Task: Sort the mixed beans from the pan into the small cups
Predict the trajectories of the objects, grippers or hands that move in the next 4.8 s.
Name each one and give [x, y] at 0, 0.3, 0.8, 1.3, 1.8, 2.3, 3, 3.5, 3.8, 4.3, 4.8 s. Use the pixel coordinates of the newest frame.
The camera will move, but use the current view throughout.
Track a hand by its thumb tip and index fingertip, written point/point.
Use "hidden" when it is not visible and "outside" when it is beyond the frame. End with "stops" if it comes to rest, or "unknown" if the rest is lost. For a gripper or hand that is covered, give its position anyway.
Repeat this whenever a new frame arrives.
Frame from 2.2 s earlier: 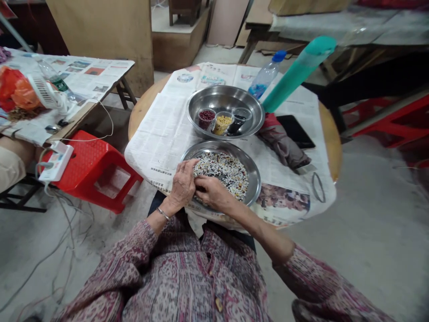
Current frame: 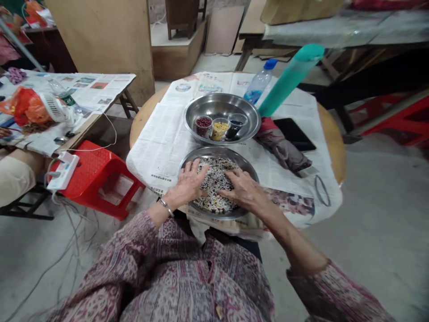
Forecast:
left hand: [205, 193]/[208, 168] [208, 180]/[213, 175] [205, 195]/[213, 191] [201, 198]/[203, 202] [212, 176]/[218, 161] [202, 182]/[208, 181] [226, 176]/[236, 172] [208, 198]/[207, 182] [222, 184]/[226, 186] [215, 189]/[217, 192] [200, 183]/[203, 186]
right hand: [220, 187]/[222, 176] [217, 182]/[214, 180] [220, 197]/[213, 195] [220, 202]/[212, 204] [222, 174]/[221, 165] [233, 195]/[220, 194] [246, 185]/[236, 175] [243, 185]/[233, 177] [247, 186]/[237, 176] [246, 186]/[236, 176] [217, 206]/[215, 210]

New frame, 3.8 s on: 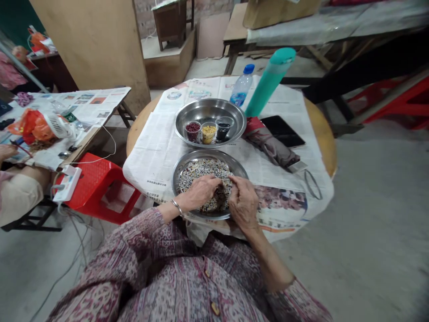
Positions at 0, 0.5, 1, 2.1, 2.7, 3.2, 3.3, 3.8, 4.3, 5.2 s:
left hand: [214, 185]/[219, 187] [208, 191]/[211, 193] [192, 186]/[196, 188] [192, 193]/[193, 191] [191, 191]/[194, 189] [189, 190]/[193, 189] [189, 190]/[193, 188] [186, 188]/[191, 188] [184, 187]/[188, 182] [184, 187]/[188, 179]
right hand: [236, 186]/[226, 177] [235, 186]/[226, 177] [210, 207]/[210, 212] [207, 189]/[206, 180] [216, 178]/[209, 178] [200, 186]/[193, 186] [202, 178]/[196, 176] [200, 192]/[193, 193] [187, 184]/[184, 177] [189, 186]/[182, 184]

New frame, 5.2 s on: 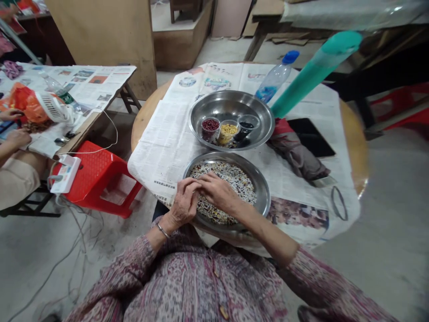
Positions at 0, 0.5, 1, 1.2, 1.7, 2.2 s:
right hand: [200, 190]/[192, 187] [228, 179]/[227, 174] [210, 206]/[204, 201] [213, 203]/[207, 204] [224, 211]/[219, 196] [201, 200]/[195, 196]

